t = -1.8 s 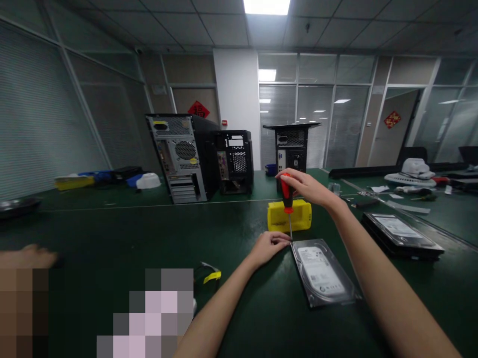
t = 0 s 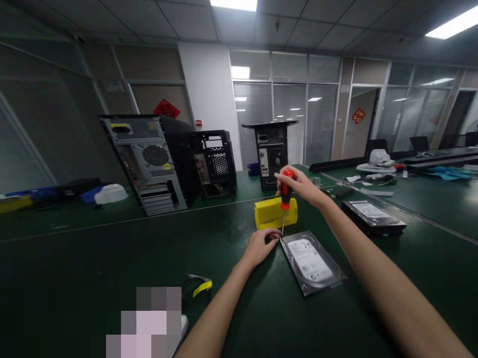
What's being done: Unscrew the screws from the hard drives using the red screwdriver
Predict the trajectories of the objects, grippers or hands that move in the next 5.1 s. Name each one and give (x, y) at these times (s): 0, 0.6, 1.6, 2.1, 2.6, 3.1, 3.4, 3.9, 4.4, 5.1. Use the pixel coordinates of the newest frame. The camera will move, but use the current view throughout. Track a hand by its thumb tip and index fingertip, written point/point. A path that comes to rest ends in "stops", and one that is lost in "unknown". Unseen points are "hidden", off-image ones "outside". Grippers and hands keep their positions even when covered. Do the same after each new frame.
red and black screwdriver: (285, 203) (313, 195) (309, 198) (311, 198) (309, 198) (308, 198) (310, 197) (310, 197) (305, 199) (306, 199)
right hand: (280, 178)/(280, 179) (312, 159)/(313, 167) (304, 165)/(306, 172) (305, 164)/(307, 171) (302, 167)/(304, 173) (303, 166)/(305, 174) (306, 165)/(307, 172) (305, 165)/(305, 172) (300, 167)/(298, 173) (299, 172)/(296, 179)

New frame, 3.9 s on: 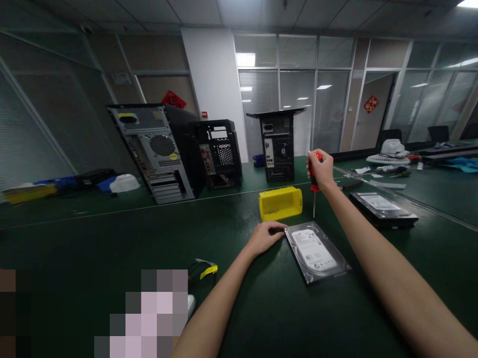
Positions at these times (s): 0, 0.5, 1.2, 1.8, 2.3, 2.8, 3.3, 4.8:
left hand: (283, 234)/(289, 228) (283, 233)/(288, 228) (282, 230)/(288, 227) (280, 224)/(285, 223) stops
right hand: (310, 153)/(310, 160) (305, 155)/(302, 161) (304, 160)/(300, 167) (311, 156)/(306, 162) (312, 159)/(314, 162) (310, 157)/(311, 164) (311, 161)/(307, 157) (313, 163)/(311, 164)

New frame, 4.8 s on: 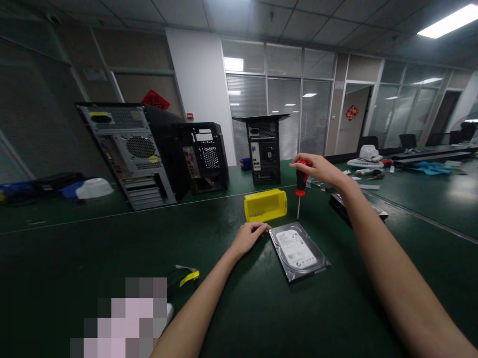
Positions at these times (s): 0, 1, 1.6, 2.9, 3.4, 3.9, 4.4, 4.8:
right hand: (295, 167)/(294, 168) (295, 166)/(295, 167) (301, 165)/(298, 164) (306, 161)/(300, 166) (300, 162)/(293, 166) (300, 165)/(300, 173) stops

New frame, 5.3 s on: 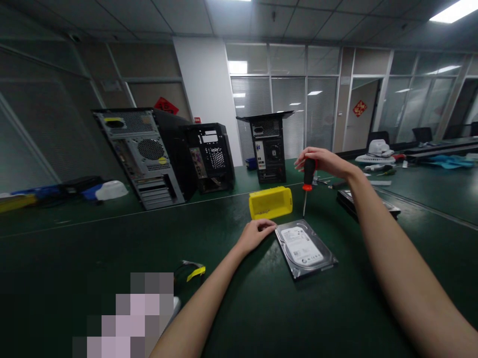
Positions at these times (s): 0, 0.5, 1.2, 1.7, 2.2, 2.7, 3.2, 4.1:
left hand: (276, 226)/(278, 227) (276, 226)/(278, 227) (277, 226)/(279, 227) (276, 226)/(278, 227) (276, 226)/(279, 227) (279, 228)/(280, 221) (283, 244)/(286, 223) (285, 251)/(287, 222)
right hand: (307, 156)/(303, 160) (298, 154)/(290, 159) (298, 160)/(295, 157) (299, 156)/(294, 156) (305, 156)/(305, 157) (306, 151)/(297, 157) (300, 157)/(300, 157) (294, 159)/(294, 159)

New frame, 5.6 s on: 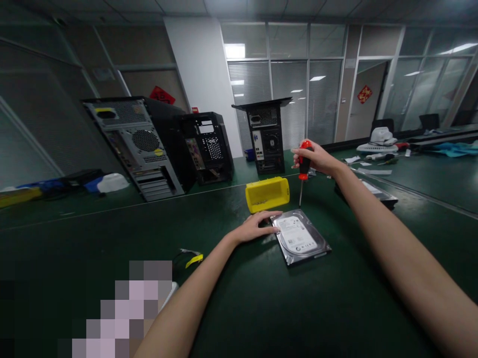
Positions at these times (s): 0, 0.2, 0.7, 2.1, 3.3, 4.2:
red and black screwdriver: (303, 174) (304, 174) (305, 174) (282, 187) (278, 190) (276, 191)
left hand: (279, 230)/(282, 211) (278, 228)/(282, 211) (275, 235)/(280, 229) stops
right hand: (297, 153)/(301, 149) (301, 146)/(300, 150) (299, 152)/(302, 150) (276, 158)/(277, 153) (270, 165)/(273, 156) (278, 162)/(267, 155)

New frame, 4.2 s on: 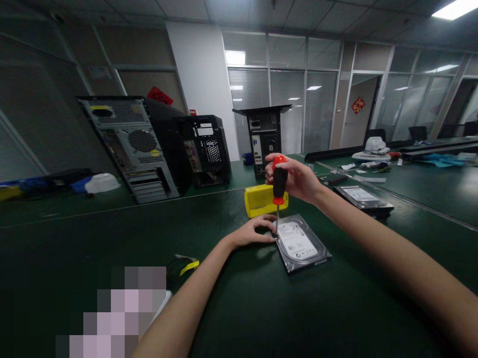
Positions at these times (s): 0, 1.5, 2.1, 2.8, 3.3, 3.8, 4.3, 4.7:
right hand: (281, 166)/(271, 160) (268, 165)/(268, 163) (273, 156)/(267, 164) (269, 162)/(269, 161) (275, 158)/(271, 164) (272, 164)/(273, 164) (277, 160)/(273, 165) (276, 162)/(275, 165)

